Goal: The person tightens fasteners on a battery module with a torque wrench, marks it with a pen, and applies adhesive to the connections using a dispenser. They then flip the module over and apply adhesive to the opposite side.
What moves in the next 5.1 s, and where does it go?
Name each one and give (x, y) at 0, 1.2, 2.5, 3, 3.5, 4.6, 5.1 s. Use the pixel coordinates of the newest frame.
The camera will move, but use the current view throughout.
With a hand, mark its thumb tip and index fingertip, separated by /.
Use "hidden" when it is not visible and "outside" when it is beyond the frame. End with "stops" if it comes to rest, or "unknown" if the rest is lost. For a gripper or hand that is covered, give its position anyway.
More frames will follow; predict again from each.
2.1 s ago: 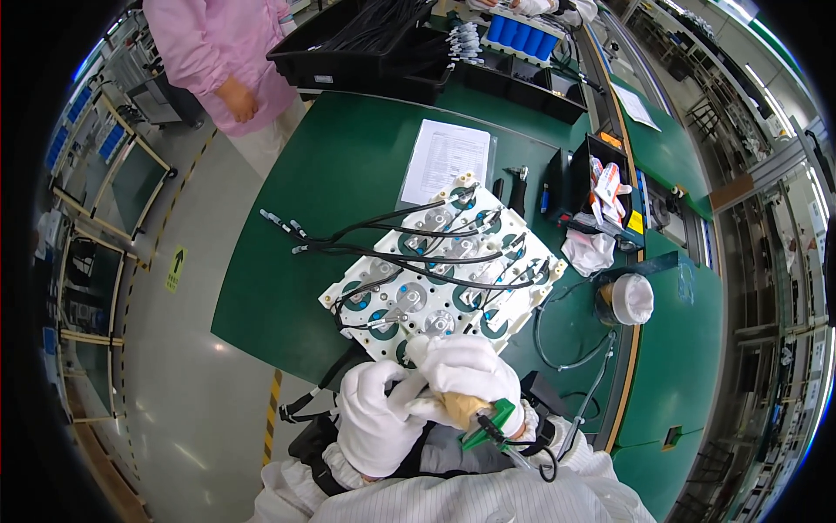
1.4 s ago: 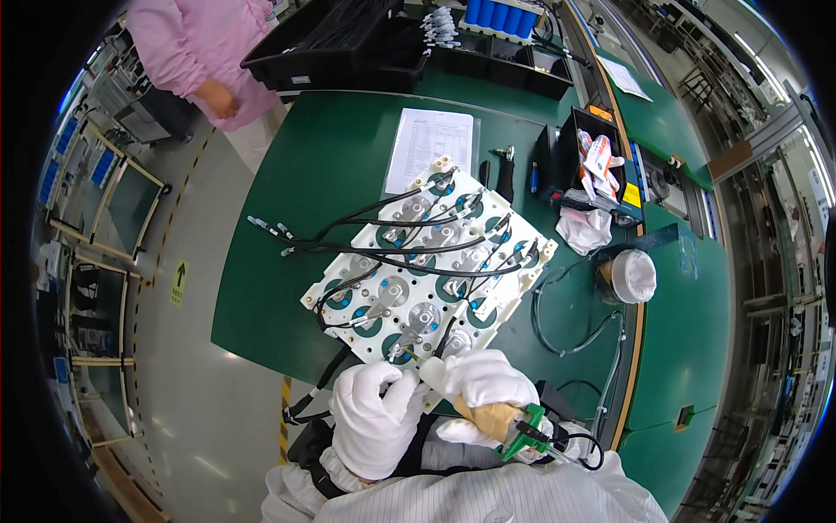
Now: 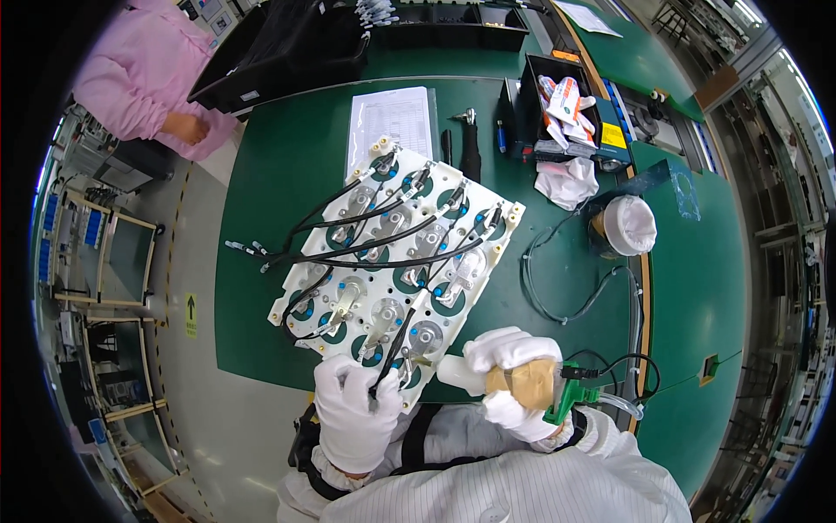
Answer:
battery module with blue cells and white frame: (396, 265) (398, 265) (407, 283) (409, 281) (424, 283) (419, 283) (400, 270)
adhesive dispenser syringe with green cap: (520, 383) (565, 338) (337, 219) (337, 203) (360, 231) (379, 239) (391, 269)
left hand: (388, 382)/(373, 381) (404, 383)/(394, 385) (429, 416)/(430, 401) (422, 425)/(433, 412) (435, 424)/(430, 409) (429, 431)/(427, 412) (429, 421)/(393, 408)
right hand: (474, 411)/(507, 355) (555, 344)/(559, 288) (301, 256)/(310, 230) (294, 245)/(310, 213) (327, 265)/(342, 254) (339, 275)/(342, 253) (346, 309)/(353, 282)

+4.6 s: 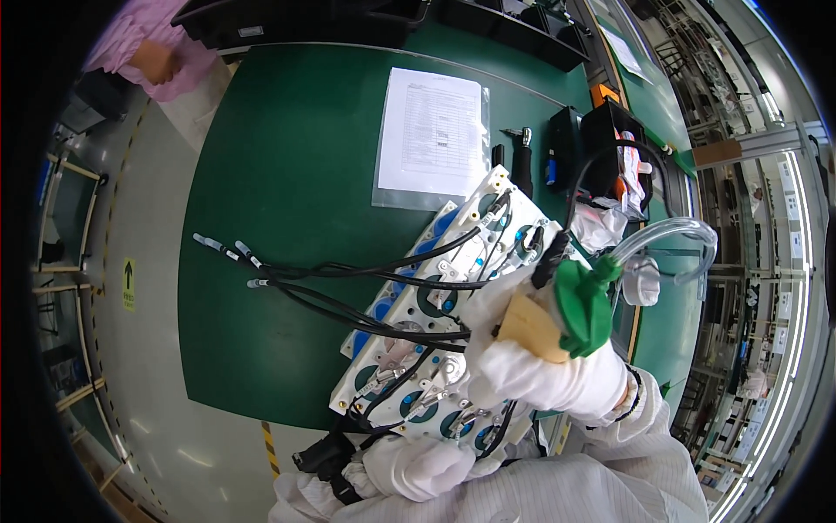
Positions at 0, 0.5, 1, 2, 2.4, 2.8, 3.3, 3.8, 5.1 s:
adhesive dispenser syringe with green cap: (533, 329) (529, 354) (527, 352) (514, 439) (492, 448) (485, 451) (461, 453) (766, 374) (717, 275)
left hand: (462, 462)/(465, 447) (484, 462)/(451, 457) (482, 463)/(453, 459) (483, 458)/(490, 429) (481, 450)/(481, 421) (483, 452)/(482, 417) (479, 455)/(478, 421) (304, 402)/(289, 382) (396, 436)/(327, 394)
right hand: (464, 360)/(470, 334) (461, 394)/(471, 363) (458, 404)/(470, 368) (465, 458)/(471, 429) (451, 469)/(439, 419) (438, 465)/(428, 432) (431, 458)/(416, 416) (773, 356)/(758, 323) (551, 251)/(519, 251)

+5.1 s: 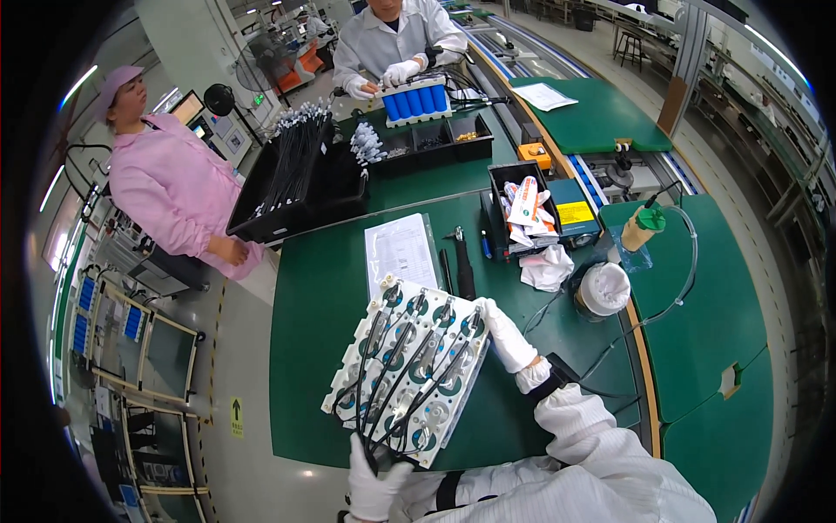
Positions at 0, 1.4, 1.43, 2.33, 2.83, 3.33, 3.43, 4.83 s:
battery module with blue cells and white frame: (408, 370) (387, 347) (388, 346) (416, 407) stops
left hand: (403, 468)/(351, 434) (332, 406)/(315, 382) (341, 415)/(315, 383) (348, 425)/(351, 422) (308, 401)/(289, 378) (410, 357)/(407, 354) (410, 356)/(407, 352) (392, 392)/(393, 374)
right hand: (478, 307)/(466, 317) (445, 359)/(458, 328) (456, 370)/(466, 334) (455, 363)/(470, 374) (433, 353)/(430, 319) (420, 360)/(424, 334) (419, 356)/(424, 331) (420, 375)/(403, 364)

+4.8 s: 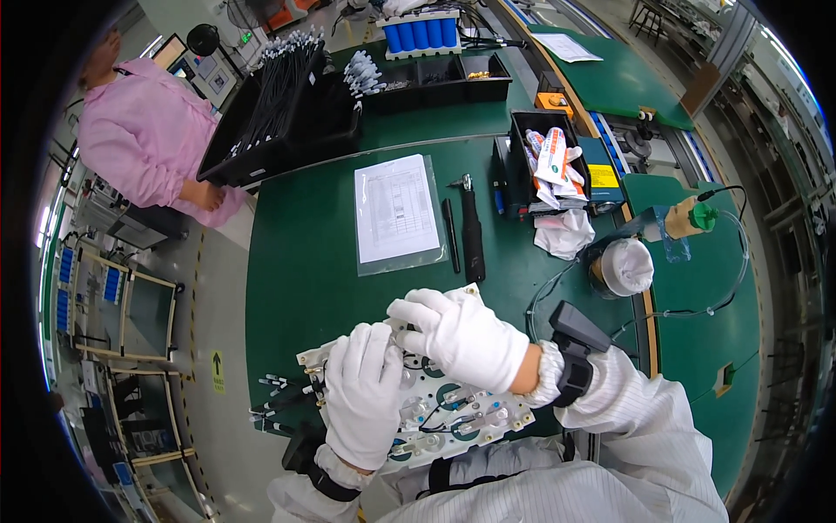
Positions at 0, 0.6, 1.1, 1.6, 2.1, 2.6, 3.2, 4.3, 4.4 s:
left hand: (391, 373)/(393, 352) (469, 387)/(421, 353) (467, 386)/(432, 363) (392, 381)/(386, 362) (396, 368)/(395, 365) (393, 371)/(393, 355) (448, 417)/(438, 412) (416, 448)/(427, 427) (415, 441)/(423, 420)
right hand: (425, 354)/(405, 340) (488, 396)/(479, 366) (484, 397)/(469, 370) (446, 371)/(444, 357) (428, 367)/(426, 358) (446, 393)/(455, 367) (473, 401)/(462, 374) (459, 397)/(459, 373) (458, 399)/(455, 375)

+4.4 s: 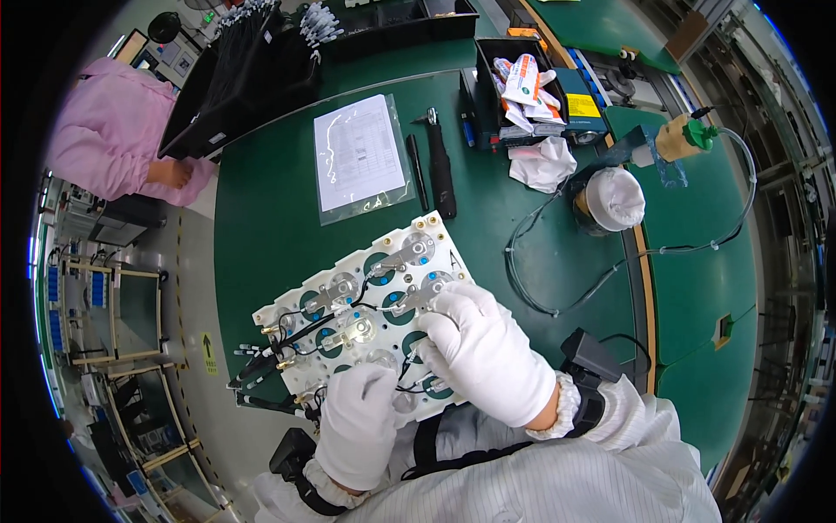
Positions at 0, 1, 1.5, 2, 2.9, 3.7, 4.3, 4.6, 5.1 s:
adhesive dispenser syringe with green cap: (678, 139) (678, 139) (678, 139) (678, 139) (680, 137) (422, 402) (416, 379) stops
left hand: (389, 403)/(393, 378) (470, 394)/(436, 382) (399, 409)/(383, 374) (393, 392)/(391, 374) (441, 427)/(395, 378) (421, 419)/(372, 370) (422, 420)/(375, 370) (416, 419)/(374, 365) (415, 419)/(370, 366)
right hand: (431, 351)/(424, 323) (469, 341)/(461, 310) (424, 389)/(433, 384) (424, 391)/(419, 378) (653, 141)/(652, 136) (436, 405)/(401, 385) (427, 387)/(393, 363) (428, 386)/(388, 366) (417, 377)/(373, 359)

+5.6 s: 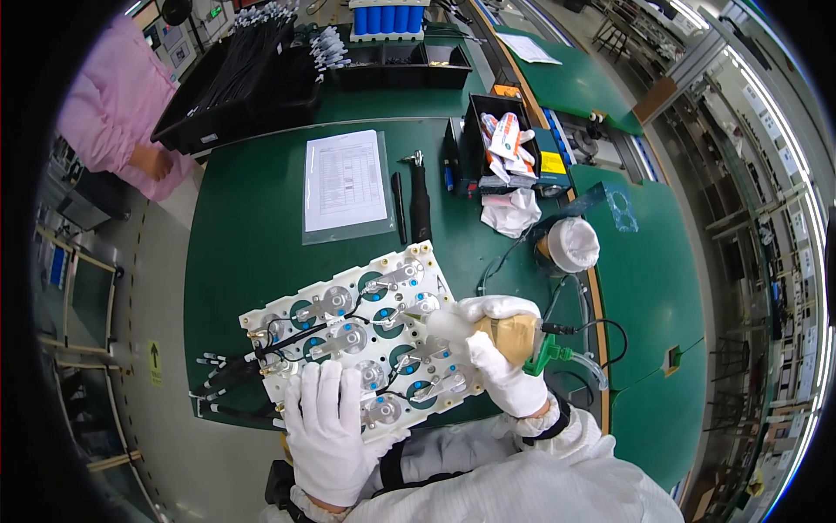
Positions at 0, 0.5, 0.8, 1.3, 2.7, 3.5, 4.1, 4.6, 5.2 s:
battery module with blue cells and white frame: (359, 343) (359, 343) (359, 343) (359, 343) (368, 341) (364, 342) (353, 344) (357, 349) (398, 391)
adhesive dispenser syringe with green cap: (503, 337) (492, 342) (492, 338) (487, 344) (485, 452) (531, 387) (539, 380) (585, 371) (563, 339)
left hand: (398, 436)/(347, 378) (381, 367)/(362, 317) (380, 334)/(382, 311) (370, 331)/(380, 312) (335, 274)/(308, 288) (331, 275)/(304, 290) (327, 275)/(299, 292) (327, 284)/(298, 304) (389, 402)/(334, 392)
right hand: (459, 348)/(486, 311) (443, 352)/(463, 314) (440, 349)/(465, 311) (435, 356)/(451, 314) (434, 445)/(448, 439) (484, 402)/(499, 365) (489, 393)/(503, 358) (536, 382)/(555, 338) (502, 356)/(500, 325)

